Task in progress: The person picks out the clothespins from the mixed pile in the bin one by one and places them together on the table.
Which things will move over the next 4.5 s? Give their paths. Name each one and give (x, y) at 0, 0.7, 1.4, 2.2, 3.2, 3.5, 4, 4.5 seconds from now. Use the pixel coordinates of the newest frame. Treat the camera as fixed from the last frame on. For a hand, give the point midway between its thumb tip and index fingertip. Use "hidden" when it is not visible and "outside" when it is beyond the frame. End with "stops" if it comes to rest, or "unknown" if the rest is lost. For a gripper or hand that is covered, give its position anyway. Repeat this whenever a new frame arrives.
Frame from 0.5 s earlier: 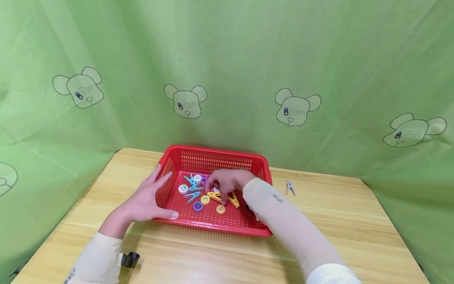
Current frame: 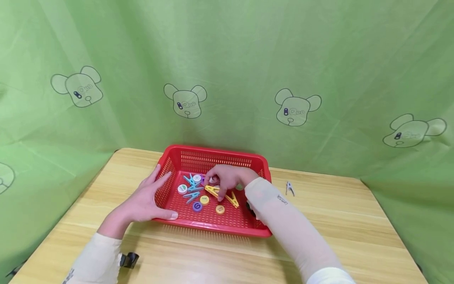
yellow clothespin: (212, 190) (213, 180) (220, 173) (229, 166) (256, 166) (261, 168) (270, 171) (280, 174)
right hand: (222, 191) (221, 182) (229, 175) (239, 168) (265, 169) (270, 170) (279, 172) (288, 175)

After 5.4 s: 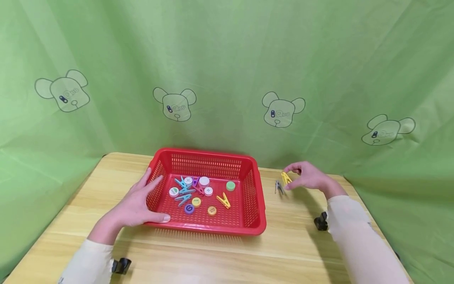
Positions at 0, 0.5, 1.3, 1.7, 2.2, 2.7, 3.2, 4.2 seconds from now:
yellow clothespin: (286, 179) (292, 183) (295, 186) (294, 187) stops
right hand: (294, 179) (300, 183) (302, 186) (300, 188) (299, 188) (298, 187) (298, 187) (300, 184)

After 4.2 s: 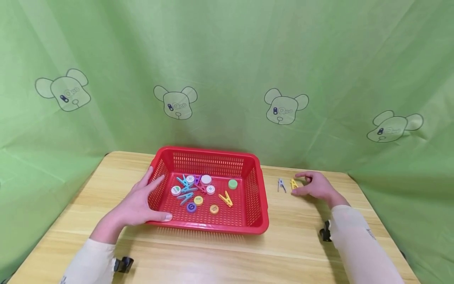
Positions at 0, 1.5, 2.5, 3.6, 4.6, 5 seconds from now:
right hand: (303, 182) (267, 151) (230, 151) (216, 165) (214, 186) (214, 188)

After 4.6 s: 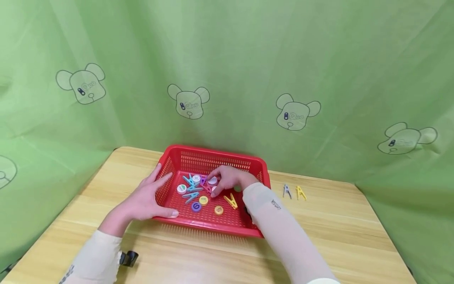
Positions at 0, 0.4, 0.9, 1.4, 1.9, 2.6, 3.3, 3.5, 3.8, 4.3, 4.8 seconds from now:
pink clothespin: (206, 188) (206, 188) (206, 188) (205, 187) (204, 188) (203, 183) (223, 166) (228, 166) (237, 169) (251, 174) (260, 176)
right hand: (220, 187) (219, 189) (219, 189) (217, 190) (217, 189) (217, 185) (236, 168) (241, 168) (250, 171) (264, 176) (274, 178)

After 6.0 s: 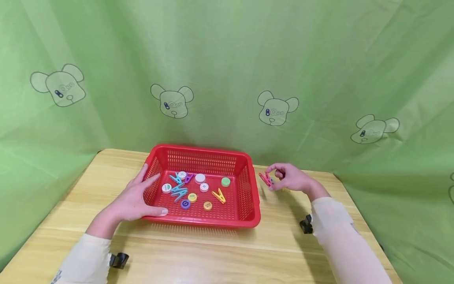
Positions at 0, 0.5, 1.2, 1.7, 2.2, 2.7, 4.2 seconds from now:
pink clothespin: (266, 180) (274, 191) (287, 201) (294, 203) (298, 201) stops
right hand: (278, 180) (286, 192) (299, 202) (305, 204) (311, 199) (313, 198) (311, 202)

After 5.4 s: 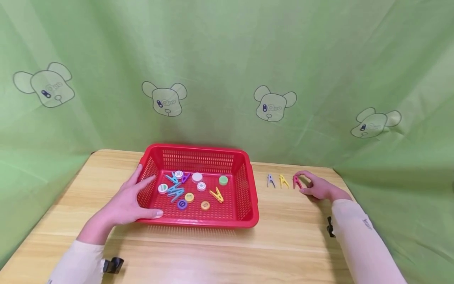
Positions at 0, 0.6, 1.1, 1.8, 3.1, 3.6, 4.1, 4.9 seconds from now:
right hand: (307, 182) (306, 182) (307, 182) (310, 182) (285, 172) (272, 168) (263, 164) (241, 174)

